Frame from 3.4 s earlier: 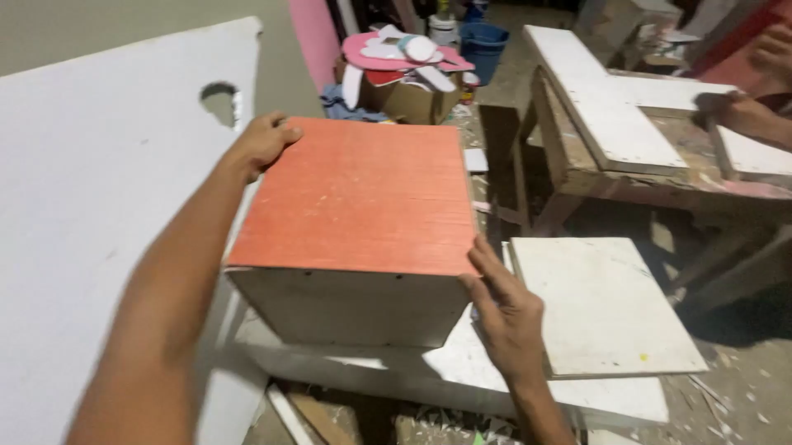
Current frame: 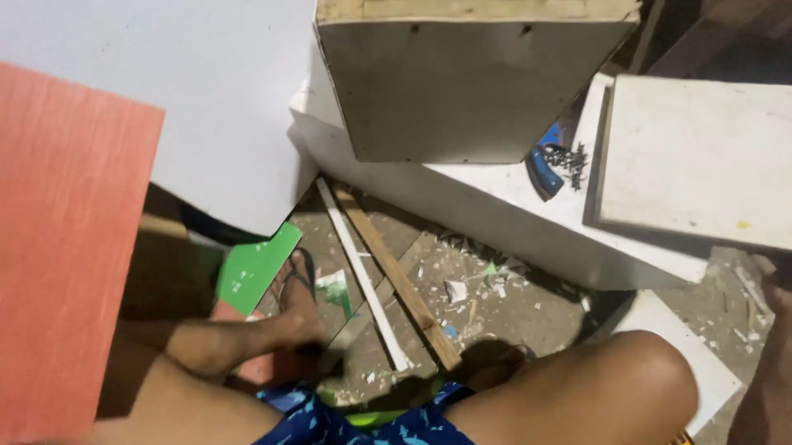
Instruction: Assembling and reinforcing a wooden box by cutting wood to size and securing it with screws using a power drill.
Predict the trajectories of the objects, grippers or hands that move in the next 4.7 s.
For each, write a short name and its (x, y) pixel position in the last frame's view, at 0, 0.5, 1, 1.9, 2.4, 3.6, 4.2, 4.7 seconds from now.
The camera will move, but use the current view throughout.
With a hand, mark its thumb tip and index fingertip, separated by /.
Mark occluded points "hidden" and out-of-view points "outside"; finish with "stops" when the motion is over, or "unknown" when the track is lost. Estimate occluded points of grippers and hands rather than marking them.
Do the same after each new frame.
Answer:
red wooden panel: hidden hidden (676, 319) (529, 426) hidden hidden hidden hidden
white panel with yellow spot: (705, 161) outside outside (577, 378) (667, 302) stops

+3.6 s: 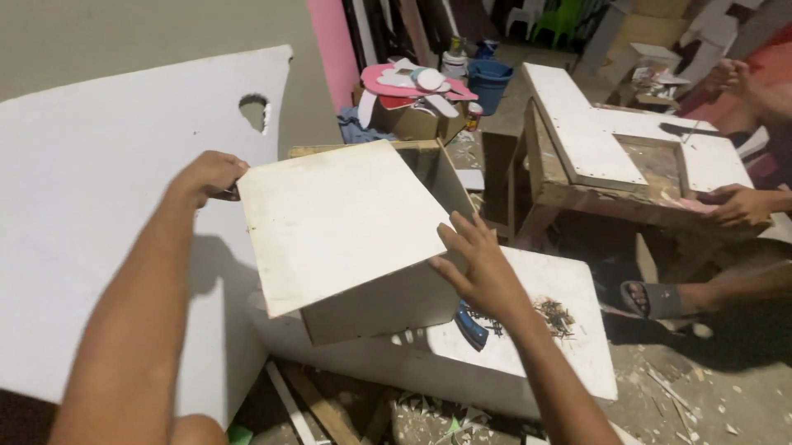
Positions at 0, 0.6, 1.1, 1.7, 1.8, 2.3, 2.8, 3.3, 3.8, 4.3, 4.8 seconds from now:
plain white square panel: (344, 222) (366, 204) (374, 199) (374, 198) (377, 197) (311, 183) (375, 194) (373, 194) (372, 196) (376, 194) (378, 194)
left hand: (247, 167)/(250, 170) (293, 137)/(292, 150) (291, 138)/(293, 138) (310, 160)/(288, 142) (302, 148)/(288, 134) (201, 160)/(208, 175) (298, 224)/(290, 215) (296, 217)/(286, 200) (294, 220)/(272, 201) (283, 226)/(274, 216) (298, 252)/(284, 231)
right hand: (429, 265)/(438, 229) (450, 254)/(452, 236) (462, 248)/(471, 232) (456, 251)/(466, 229) (463, 248)/(472, 228) (460, 240)/(474, 217) (461, 225)/(475, 208) (459, 238)/(476, 214) (455, 237)/(480, 215) (472, 246)/(485, 219) (473, 241)/(484, 221)

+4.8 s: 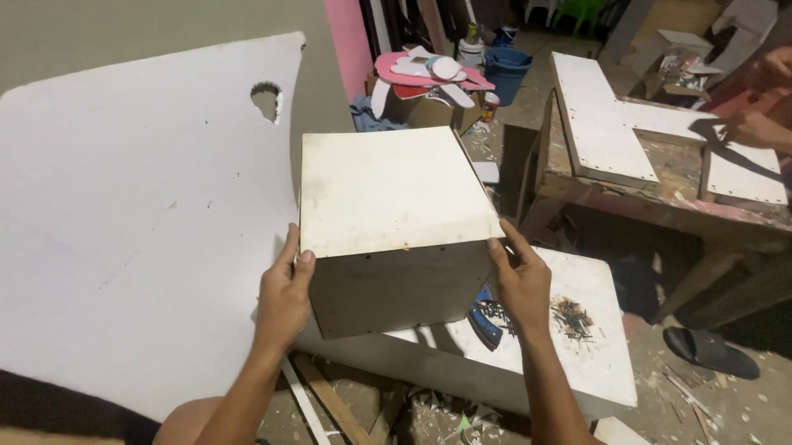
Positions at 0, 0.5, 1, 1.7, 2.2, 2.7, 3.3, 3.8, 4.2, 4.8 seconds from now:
plain white square panel: (391, 192) (344, 197) (378, 193) (401, 194) (393, 199) (379, 201) (392, 199) (392, 195) (393, 195) (640, 146)
white wooden box: (396, 253) (396, 253) (396, 253) (398, 257) (355, 267) (355, 276) (384, 265) (383, 263) (383, 263) (385, 239)
left hand: (308, 253)/(293, 229) (221, 176)/(226, 175) (304, 142)/(303, 146) (312, 142)/(315, 135) (270, 194)/(268, 184) (260, 222)/(255, 213) (280, 243)/(283, 237) (304, 206)/(305, 200) (291, 204)/(301, 199) (301, 231)/(305, 206)
right hand: (490, 241)/(502, 220) (427, 319)/(423, 293) (471, 236)/(489, 211) (500, 236)/(498, 220) (494, 180)/(508, 169) (432, 294)/(460, 253) (483, 274)/(490, 241) (465, 232)/(489, 219) (461, 235)/(475, 223) (650, 278)/(648, 258)

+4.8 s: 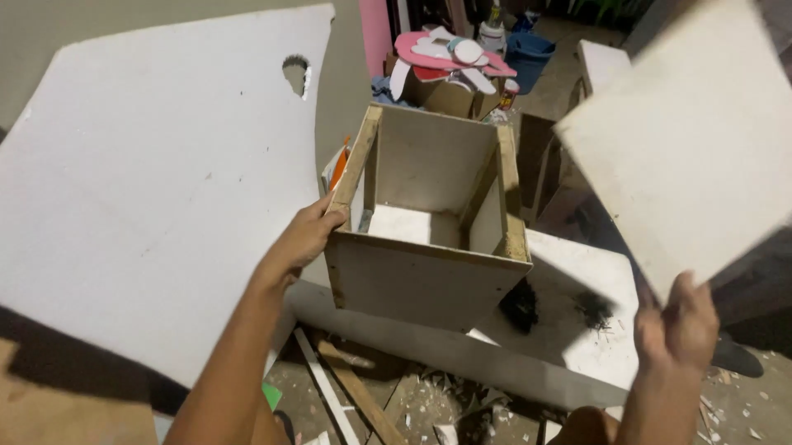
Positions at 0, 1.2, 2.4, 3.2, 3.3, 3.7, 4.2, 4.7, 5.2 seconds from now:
plain white square panel: (687, 142) (668, 367) (639, 352) (631, 361) stops
white wooden box: (427, 222) (420, 210) (416, 232) (425, 204) (429, 202) (430, 203) (429, 211) (432, 213) (425, 283)
left hand: (346, 210)/(345, 187) (327, 269)/(301, 221) (338, 307)/(329, 279) (351, 295)/(340, 270) (355, 283)/(340, 269) (357, 231)/(344, 172) (360, 244)/(350, 224) (352, 286)/(349, 288) (307, 288)/(298, 271)
right hand: (691, 274)/(690, 254) (644, 423)/outside (649, 444)/(658, 439) (464, 299)/(477, 284) (465, 297)/(476, 292) (474, 287)/(480, 279) (468, 292)/(475, 284) (466, 309)/(477, 312) outside

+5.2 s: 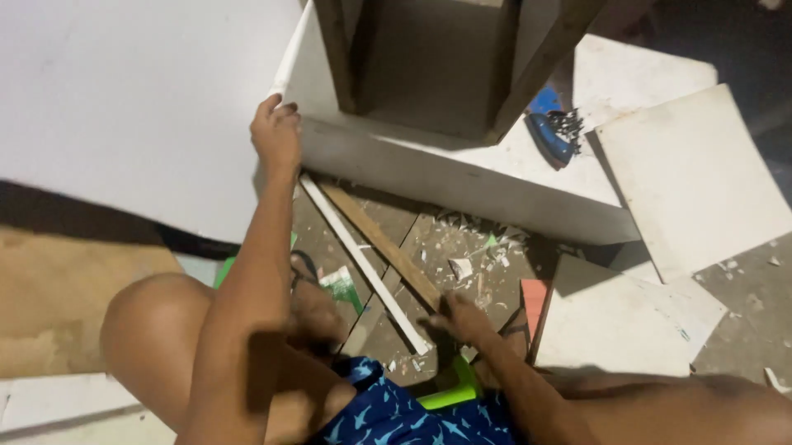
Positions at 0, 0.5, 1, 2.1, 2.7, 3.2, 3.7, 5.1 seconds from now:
white wooden strip: (365, 263) (361, 273) (365, 266) (582, 293) (596, 315) (538, 332) (475, 373) (475, 373)
brown wooden plank: (386, 247) (412, 258) (460, 336) (430, 257) (430, 257) (430, 257) (421, 244) (453, 236)
thin grayish wooden slat: (377, 303) (377, 303) (377, 303) (377, 303) (393, 281) (409, 271) outside outside
left hand: (293, 119)/(278, 98) (378, 275)/(366, 282) (403, 253)/(400, 247) (362, 230)/(364, 219) (382, 316)/(372, 312) (422, 253)/(430, 239) (483, 292)/(491, 257) (275, 124)/(274, 131)
right hand: (427, 320)/(443, 292) (479, 312)/(486, 294) (452, 298)/(446, 288) (761, 221)/(756, 225) (702, 221)/(708, 232) (638, 262)/(634, 277) (507, 307)/(517, 283) (556, 323)/(567, 326)

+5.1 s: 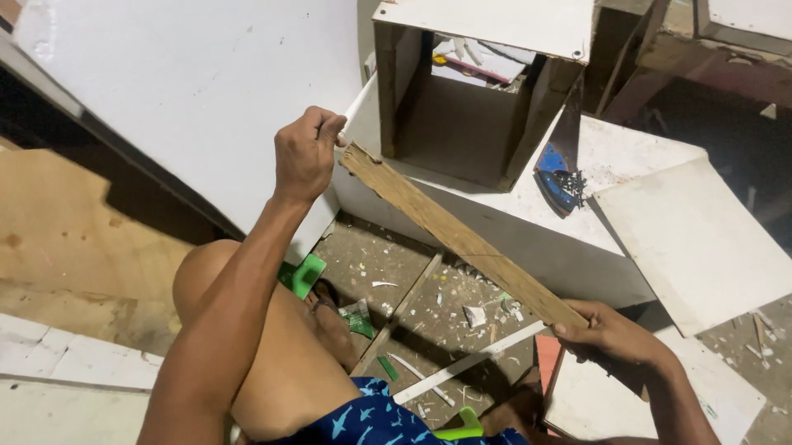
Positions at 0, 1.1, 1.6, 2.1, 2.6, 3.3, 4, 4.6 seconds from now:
brown wooden plank: (462, 240) (487, 228) (444, 217) (434, 217) (436, 227) (436, 225) (434, 208) (496, 211)
left hand: (341, 118)/(338, 128) (398, 161)/(393, 160) (382, 132)/(375, 133) (358, 127)/(367, 126) (336, 127)/(341, 127) (284, 116)/(302, 141) (276, 135)/(299, 135) (335, 131)/(351, 136)
right hand: (550, 330)/(561, 338) (572, 289)/(560, 296) (521, 281)/(508, 294) (512, 289)/(506, 310) (527, 265)/(514, 294) (569, 287)/(554, 299) (587, 269)/(563, 275) (652, 278)/(647, 265)

